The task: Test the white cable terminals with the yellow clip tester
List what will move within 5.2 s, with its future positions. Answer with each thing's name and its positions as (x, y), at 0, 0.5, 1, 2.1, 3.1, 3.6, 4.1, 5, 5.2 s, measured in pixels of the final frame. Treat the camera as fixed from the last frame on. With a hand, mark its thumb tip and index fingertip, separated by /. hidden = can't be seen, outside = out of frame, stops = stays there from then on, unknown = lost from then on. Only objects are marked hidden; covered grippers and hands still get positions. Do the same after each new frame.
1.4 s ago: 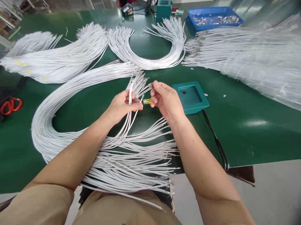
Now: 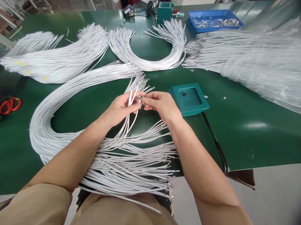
left hand: (142, 106)/(145, 94) (141, 107)/(141, 95) (142, 104)/(142, 97) (144, 108)/(142, 101) (145, 109)/(138, 103) (144, 105)/(134, 103) (143, 103)/(133, 103) (142, 105)/(146, 93) (142, 105)/(145, 94)
right hand: (141, 99)/(142, 99) (143, 91)/(142, 96) (143, 98)/(142, 103) (156, 93)/(154, 91) (142, 95)/(146, 99) (135, 98)/(142, 97) (141, 95)/(143, 99) (145, 90)/(146, 97) (137, 96)/(139, 95)

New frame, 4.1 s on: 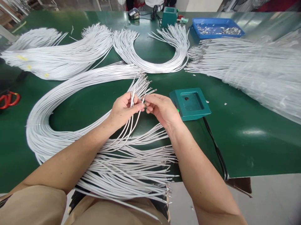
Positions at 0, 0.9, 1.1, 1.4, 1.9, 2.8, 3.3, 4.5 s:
yellow test clip: hidden (148, 105) (148, 105) (150, 105) (152, 104) (150, 105) (150, 105) (155, 104)
left hand: (145, 105)/(134, 105) (144, 107)/(148, 95) (144, 106)/(147, 96) (143, 108)/(145, 96) (143, 106)/(144, 96) (144, 109)/(143, 99) (145, 112)/(144, 103) (140, 102)/(146, 95)
right hand: (144, 96)/(146, 101) (148, 92)/(148, 99) (140, 97)/(141, 96) (146, 100)/(143, 102) (147, 99)/(144, 103) (160, 104)/(157, 105) (160, 102)/(157, 104) (132, 118)/(136, 125)

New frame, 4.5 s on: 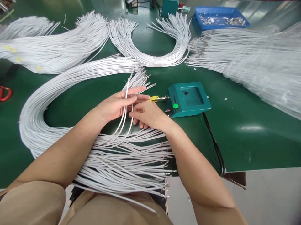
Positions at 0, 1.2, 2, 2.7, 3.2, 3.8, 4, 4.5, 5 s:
left hand: (138, 96)/(144, 89) (142, 103)/(132, 96) (142, 103)/(145, 93) (140, 101)/(143, 93) (145, 106)/(143, 96) (143, 106)/(142, 98) (140, 106)/(139, 96) (140, 98)/(141, 97) (143, 106)/(140, 94)
right hand: (130, 113)/(134, 120) (142, 96)/(144, 98) (143, 97)/(145, 101) (146, 93)/(143, 96) (160, 99)/(154, 101) (155, 89)/(154, 88) (140, 96)/(137, 99) (130, 127)/(135, 133) (137, 98)/(140, 100)

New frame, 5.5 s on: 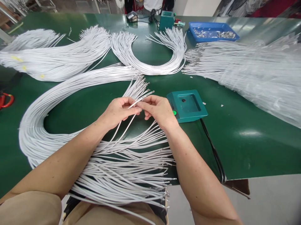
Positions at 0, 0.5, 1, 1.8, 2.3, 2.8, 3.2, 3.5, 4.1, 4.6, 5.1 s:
left hand: (142, 111)/(137, 108) (141, 108)/(125, 109) (142, 108)/(127, 111) (140, 108)/(143, 98) (141, 108)/(144, 98) (138, 106)/(142, 98) (141, 108)/(142, 99) (140, 108)/(140, 100) (143, 111)/(142, 103) (143, 113)/(141, 105) (140, 111)/(138, 105)
right hand: (136, 102)/(140, 104) (141, 100)/(143, 105) (142, 93)/(143, 103) (145, 99)/(145, 104) (142, 103)/(140, 105) (147, 96)/(144, 97) (145, 103)/(142, 107) (152, 103)/(149, 101) (157, 106)/(153, 106) (154, 98)/(149, 93) (127, 127)/(129, 131)

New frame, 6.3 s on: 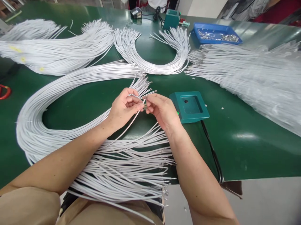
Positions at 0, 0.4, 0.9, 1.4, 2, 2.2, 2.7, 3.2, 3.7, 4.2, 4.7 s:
small bunch of white cables: (133, 120) (132, 120) (132, 121) (132, 120) (134, 121) (133, 120) (137, 123) (138, 123) (135, 122) (137, 127) (132, 163)
left hand: (144, 106)/(138, 97) (143, 106)/(136, 98) (142, 106)/(134, 100) (141, 106)/(142, 95) (143, 108)/(148, 98) (141, 106)/(146, 99) (145, 109)/(143, 100) (145, 113)/(144, 104) (142, 110)/(142, 100) (148, 114)/(146, 106) (158, 135)/(152, 137)
right hand: (146, 96)/(148, 100) (144, 95)/(145, 98) (151, 91)/(144, 90) (144, 99)/(144, 99) (144, 101)/(144, 105) (148, 100)/(145, 106) (160, 105)/(156, 107) (162, 104)/(157, 106) (166, 90)/(160, 87) (194, 142)/(185, 139) (197, 155)/(189, 156)

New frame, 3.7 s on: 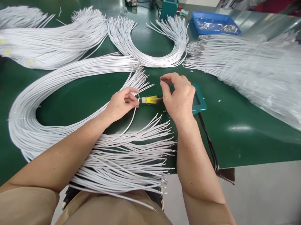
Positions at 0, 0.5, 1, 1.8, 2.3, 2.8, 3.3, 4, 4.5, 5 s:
small bunch of white cables: (133, 117) (136, 121) (131, 154) hidden hidden hidden hidden hidden hidden hidden
single white cable: hidden hidden hidden hidden hidden hidden hidden (141, 158) (150, 150) (143, 137)
left hand: (141, 104)/(140, 94) (146, 108)/(145, 100) (156, 126)/(151, 129) (104, 177)/(112, 151) (80, 162)/(84, 137) (77, 177)/(83, 151) (85, 176)/(87, 150) (152, 159)/(156, 147) (163, 145)/(167, 122) (152, 130)/(159, 115)
right hand: (164, 83)/(158, 80) (192, 132)/(184, 130) (195, 146)/(187, 147) (200, 149)/(191, 152) (200, 150)/(191, 153) (202, 151)/(192, 154) (200, 151)/(190, 153) (176, 147)/(174, 147) (184, 141)/(171, 140) (159, 123)/(156, 124)

